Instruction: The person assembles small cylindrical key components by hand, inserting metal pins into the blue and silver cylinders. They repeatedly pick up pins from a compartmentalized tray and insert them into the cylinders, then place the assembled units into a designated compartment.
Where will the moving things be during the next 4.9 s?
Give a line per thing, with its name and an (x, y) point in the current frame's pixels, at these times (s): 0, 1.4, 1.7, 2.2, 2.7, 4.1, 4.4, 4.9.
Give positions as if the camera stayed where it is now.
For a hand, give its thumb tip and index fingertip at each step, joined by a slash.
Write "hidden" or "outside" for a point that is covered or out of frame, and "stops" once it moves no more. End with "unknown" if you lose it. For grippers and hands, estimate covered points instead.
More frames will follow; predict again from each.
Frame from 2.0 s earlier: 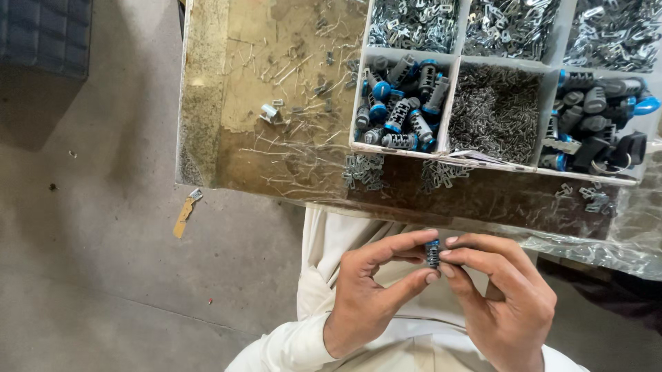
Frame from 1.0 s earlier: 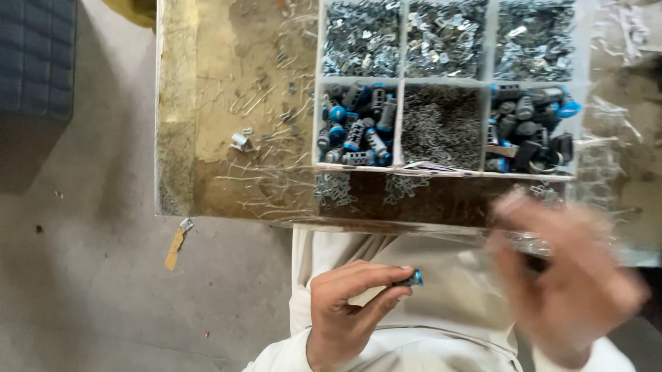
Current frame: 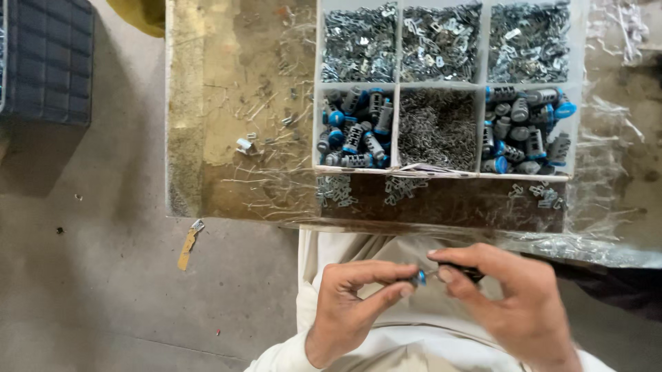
blue-capped lock cylinder: hidden (386, 228) (389, 203) (453, 113) (448, 114) (450, 116) (450, 118) (448, 125)
left hand: (408, 290)/(414, 267) (386, 248)/(360, 208) (397, 224)/(381, 177) (442, 139)/(471, 90) (438, 145)/(460, 90) (441, 147)/(462, 94) (440, 150)/(463, 95) (439, 153)/(469, 101)
right hand: (443, 275)/(435, 249) (396, 239)/(395, 217) (438, 203)/(452, 166) (461, 152)/(468, 127) (466, 152)/(472, 134) (472, 146)/(483, 125) (471, 151)/(478, 135) (468, 154)/(483, 139)

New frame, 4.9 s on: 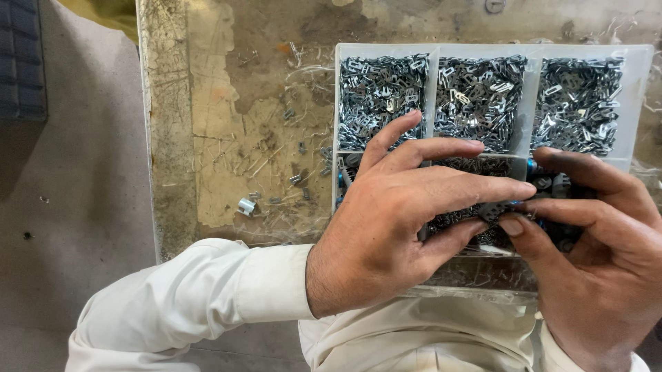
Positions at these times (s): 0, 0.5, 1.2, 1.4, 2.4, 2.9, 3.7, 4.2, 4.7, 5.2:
blue-capped lock cylinder: (494, 210) (494, 210) (503, 208) (499, 200) (499, 206) (494, 215) (493, 216) (489, 220) (485, 222) (489, 211)
right hand: (505, 221)/(526, 207) (503, 215)/(525, 203) (507, 213)/(525, 196) (509, 210)/(524, 195) (508, 218)/(526, 205) (514, 220)/(523, 210) (503, 228)/(516, 217) stops

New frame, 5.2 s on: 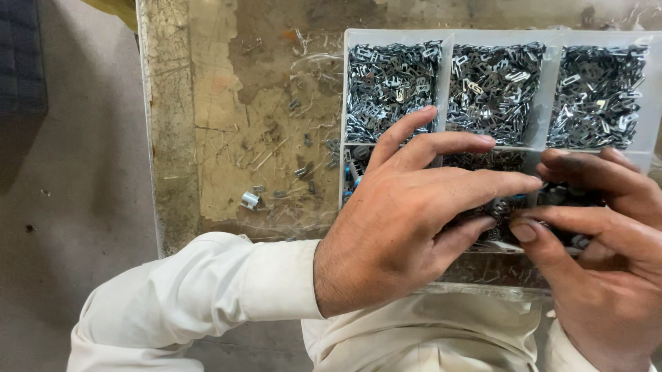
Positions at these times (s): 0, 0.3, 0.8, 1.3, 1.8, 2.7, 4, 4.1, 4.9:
blue-capped lock cylinder: (504, 207) (505, 206) (507, 196) (521, 182) (477, 361) (463, 346) (459, 318) (458, 313) (468, 316)
black-headed keys on a ring: hidden hidden hidden hidden outside outside (606, 205) stops
left hand: (489, 231)/(536, 184) (493, 237)/(533, 183) (487, 221)/(535, 170) (506, 204)/(553, 152) outside/(473, 336) outside/(462, 325) (465, 342)/(457, 297) (462, 339)/(456, 294) (472, 346)/(469, 298)
right hand: (513, 222)/(529, 214) (516, 220)/(531, 214) (518, 223)/(530, 206) (513, 210)/(530, 186) outside outside (559, 268)/(583, 244) (562, 280)/(587, 261) (481, 315)/(493, 298)

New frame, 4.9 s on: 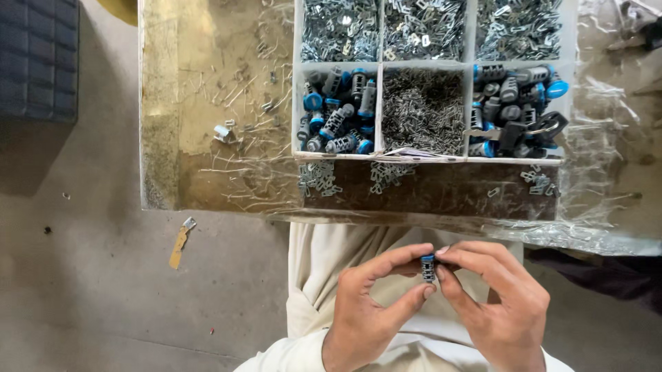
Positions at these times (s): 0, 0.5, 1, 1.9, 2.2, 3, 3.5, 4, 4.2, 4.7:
blue-capped lock cylinder: (427, 268) (422, 270) (422, 268) (420, 266) (419, 265) (387, 253) (394, 254) (403, 259) (402, 260) (363, 249)
small metal lock wafer: (493, 192) (493, 192) (470, 219) (430, 264) hidden hidden hidden hidden hidden hidden
left hand: (430, 292)/(426, 247) (422, 293)/(425, 249) (427, 293)/(423, 250) (424, 288)/(419, 243) (421, 290)/(418, 244) (395, 276)/(386, 235) (401, 277)/(390, 235) (407, 282)/(402, 237) (406, 281)/(401, 237) (367, 270)/(360, 229)
right hand: (442, 270)/(451, 250) (437, 274)/(442, 261) (489, 225)/(494, 197) (439, 268)/(444, 255) (434, 268)/(437, 252) (418, 215)/(419, 193) (419, 253)/(425, 237) (426, 266)/(431, 251) (414, 266)/(416, 251) (383, 246)/(367, 219)

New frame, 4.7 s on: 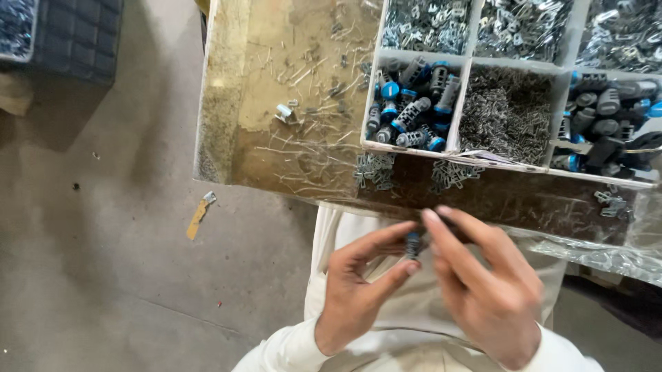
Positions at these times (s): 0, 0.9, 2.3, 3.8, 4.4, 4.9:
blue-capped lock cylinder: (413, 245) (447, 255) (461, 268) (450, 269) (370, 237) (419, 251)
left hand: (416, 268)/(411, 224) (451, 280)/(446, 233) (466, 293)/(461, 248) (449, 293)/(452, 244) (377, 257)/(369, 217) (424, 277)/(417, 229)
right hand: (439, 245)/(430, 215) (472, 271)/(481, 257) (541, 260)/(555, 253) (466, 277)/(470, 263) (398, 220)/(398, 198) (441, 261)/(447, 249)

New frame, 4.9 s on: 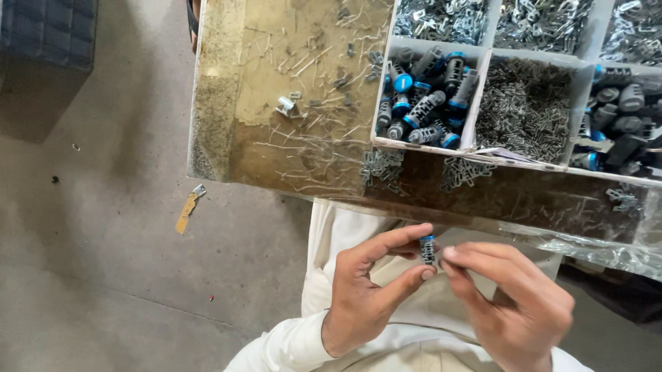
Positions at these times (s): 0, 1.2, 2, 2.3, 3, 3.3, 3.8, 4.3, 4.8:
blue-capped lock cylinder: (427, 249) (453, 260) (446, 273) (458, 283) hidden hidden hidden hidden hidden
black-headed keys on a ring: (631, 148) (631, 148) (514, 272) (498, 290) hidden hidden hidden hidden hidden
blue-capped lock cylinder: hidden hidden hidden hidden hidden hidden (465, 231) (562, 83) (545, 102)
left hand: (432, 275)/(425, 226) (445, 278)/(446, 241) (444, 286)/(444, 264) (456, 294)/(460, 273) (419, 257)/(425, 234) (423, 257)/(425, 224) (472, 253)/(463, 198) (540, 106)/(581, 50) (524, 135)/(567, 77)
right hand: (450, 259)/(456, 246) (459, 270)/(468, 246) (519, 270)/(510, 252) (481, 283)/(482, 266) (518, 173)/(539, 132) (434, 111)/(442, 84) (479, 251)/(486, 208) (550, 136)/(564, 104) (566, 136)/(578, 121)

